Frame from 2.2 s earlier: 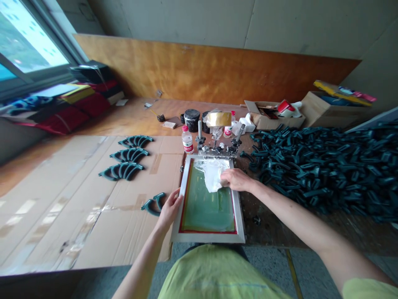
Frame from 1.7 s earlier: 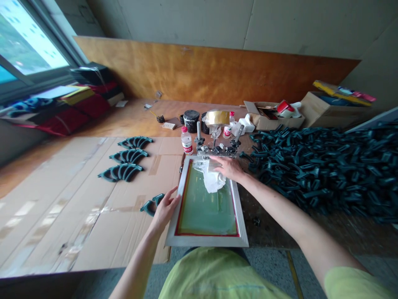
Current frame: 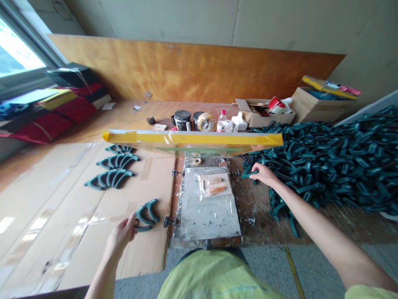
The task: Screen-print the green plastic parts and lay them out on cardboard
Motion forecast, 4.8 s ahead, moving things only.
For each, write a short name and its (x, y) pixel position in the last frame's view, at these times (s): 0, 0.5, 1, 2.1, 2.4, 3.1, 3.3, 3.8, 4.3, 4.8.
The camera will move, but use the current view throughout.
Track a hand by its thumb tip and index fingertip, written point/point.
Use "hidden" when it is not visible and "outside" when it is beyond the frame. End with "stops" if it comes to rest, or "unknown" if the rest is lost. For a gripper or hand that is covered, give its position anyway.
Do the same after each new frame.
hinged screen-printing frame with green mesh: (200, 145) (199, 152) (200, 203) (200, 205) (202, 164) (197, 144) (197, 144) (197, 144) (199, 188) (202, 204)
small squeegee: hidden hidden (205, 159) (206, 158) (207, 148) (207, 148) (207, 148) (207, 148) (207, 148) (205, 172)
curved green plastic part: (250, 174) (210, 185) hidden hidden (212, 184) (143, 230) (124, 246) (127, 239) stops
curved green plastic part: hidden hidden hidden hidden hidden hidden (266, 181) (212, 184) hidden hidden
left hand: (138, 212)/(138, 222) (147, 153)/(160, 159) (174, 201)/(170, 193) (167, 195)/(169, 189) (147, 156)/(161, 159) (147, 225)/(155, 227) (130, 240)/(136, 244) (149, 183)/(151, 186) (150, 179)/(164, 179) (173, 205)/(171, 196)
right hand: (250, 177)/(248, 173) (219, 186)/(214, 184) (210, 164)/(207, 156) (209, 161)/(205, 147) (229, 164)/(229, 162) (246, 185)/(244, 183) (270, 183)/(267, 180) (216, 186)/(214, 184) (230, 171)/(226, 168) (212, 175)/(209, 175)

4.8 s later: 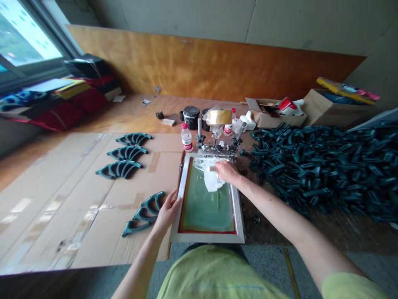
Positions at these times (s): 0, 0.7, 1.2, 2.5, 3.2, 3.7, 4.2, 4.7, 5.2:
hinged screen-printing frame with green mesh: (208, 199) (208, 200) (217, 153) (220, 140) stops
small squeegee: (215, 169) (219, 171) (223, 143) stops
curved green plastic part: hidden hidden (220, 182) (125, 240) (126, 238) (122, 238) (123, 241) stops
curved green plastic part: hidden hidden hidden (263, 175) (217, 182) (214, 182) stops
left hand: (181, 198)/(178, 190) (181, 197)/(178, 190) (159, 147)/(172, 150) (131, 235)/(144, 238) (137, 233)/(137, 235) (133, 225)/(134, 235) (136, 229)/(138, 236) (157, 208)/(151, 211) (163, 206)/(158, 210)

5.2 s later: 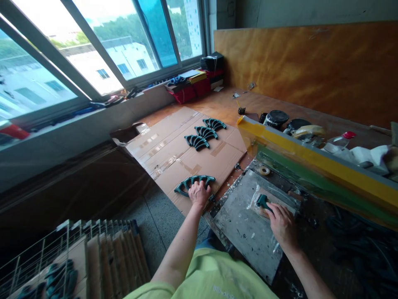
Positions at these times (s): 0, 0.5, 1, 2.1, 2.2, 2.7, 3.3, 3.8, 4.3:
hinged screen-printing frame with green mesh: (311, 166) (311, 166) (311, 166) (311, 166) (311, 166) (247, 212) stops
small squeegee: (333, 183) (333, 183) (333, 183) (333, 183) (333, 183) (333, 183) (307, 199) (302, 217) (320, 199)
curved green plastic part: (209, 180) (210, 181) (210, 181) (194, 157) stops
curved green plastic part: (203, 179) (203, 180) (203, 179) (189, 153) stops
curved green plastic part: (195, 179) (196, 180) (196, 179) (186, 151) stops
curved green plastic part: (188, 183) (189, 183) (189, 181) (183, 149) stops
curved green plastic part: (181, 189) (181, 189) (182, 185) (178, 148) stops
right hand: (267, 211)/(266, 204) (267, 211)/(266, 204) (266, 212)/(266, 205) (257, 208)/(259, 193) (253, 212)/(255, 195) (315, 213)/(315, 203) (284, 194)/(285, 192) (279, 212)/(273, 213) (279, 193)/(279, 181)

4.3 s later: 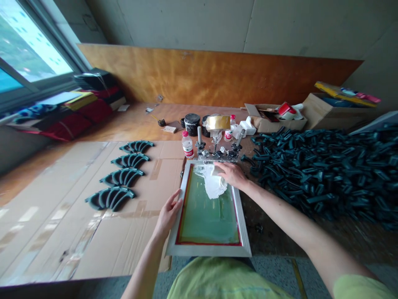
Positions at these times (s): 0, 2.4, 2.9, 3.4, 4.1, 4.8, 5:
hinged screen-printing frame with green mesh: (210, 208) (218, 152) (218, 152) (218, 152) (214, 199) (209, 207) (210, 207)
small squeegee: (219, 169) hidden hidden hidden (220, 157) (220, 190) (224, 182)
curved green plastic part: hidden (290, 204) (284, 191) (222, 189) hidden hidden hidden
right hand: (219, 175)/(214, 167) (275, 203)/(283, 203) (265, 193)/(268, 190) (224, 192)/(220, 189) (243, 176)/(238, 174) (227, 190)/(223, 192) (226, 188)/(223, 191)

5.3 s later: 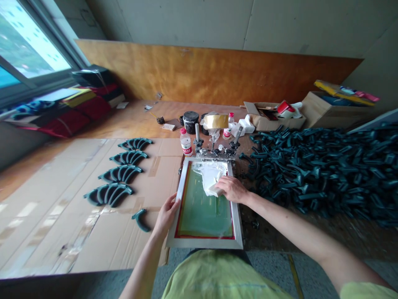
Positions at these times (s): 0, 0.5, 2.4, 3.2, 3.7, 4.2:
hinged screen-printing frame with green mesh: (206, 203) (207, 182) (206, 190) (205, 203) (206, 204) (209, 151)
small squeegee: (218, 187) (215, 151) (215, 151) (220, 183) (216, 165) hidden
left hand: (180, 200)/(179, 194) (156, 162)/(171, 165) (158, 177)/(171, 179) (179, 202)/(179, 197) (178, 200)/(177, 194) (157, 149)/(170, 153)
right hand: (219, 187)/(214, 187) (237, 160)/(236, 162) (235, 175)/(232, 175) (221, 187)/(219, 189) (214, 172)/(208, 163) (232, 172)/(234, 168)

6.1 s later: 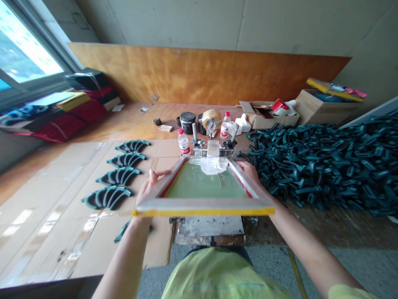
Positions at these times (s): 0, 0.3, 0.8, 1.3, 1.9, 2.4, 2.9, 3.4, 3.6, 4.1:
hinged screen-printing frame with green mesh: (205, 183) (206, 202) (205, 201) (205, 202) (206, 142) (208, 143) (208, 143) (208, 143) (208, 143) (206, 201)
small squeegee: (213, 149) (212, 158) (219, 181) (214, 172) hidden hidden hidden hidden hidden (213, 158)
curved green plastic part: hidden hidden hidden hidden (214, 183) (171, 209) (115, 247) (109, 250) stops
curved green plastic part: hidden hidden hidden hidden hidden hidden (253, 177) (213, 183) (212, 184) hidden
left hand: (157, 172)/(169, 174) (178, 200)/(173, 192) (179, 201)/(178, 195) (178, 199)/(177, 194) (152, 144)/(170, 150) (175, 209)/(181, 215) (124, 243)/(127, 256) (154, 166)/(157, 170) (151, 143)/(163, 152) (176, 200)/(173, 192)

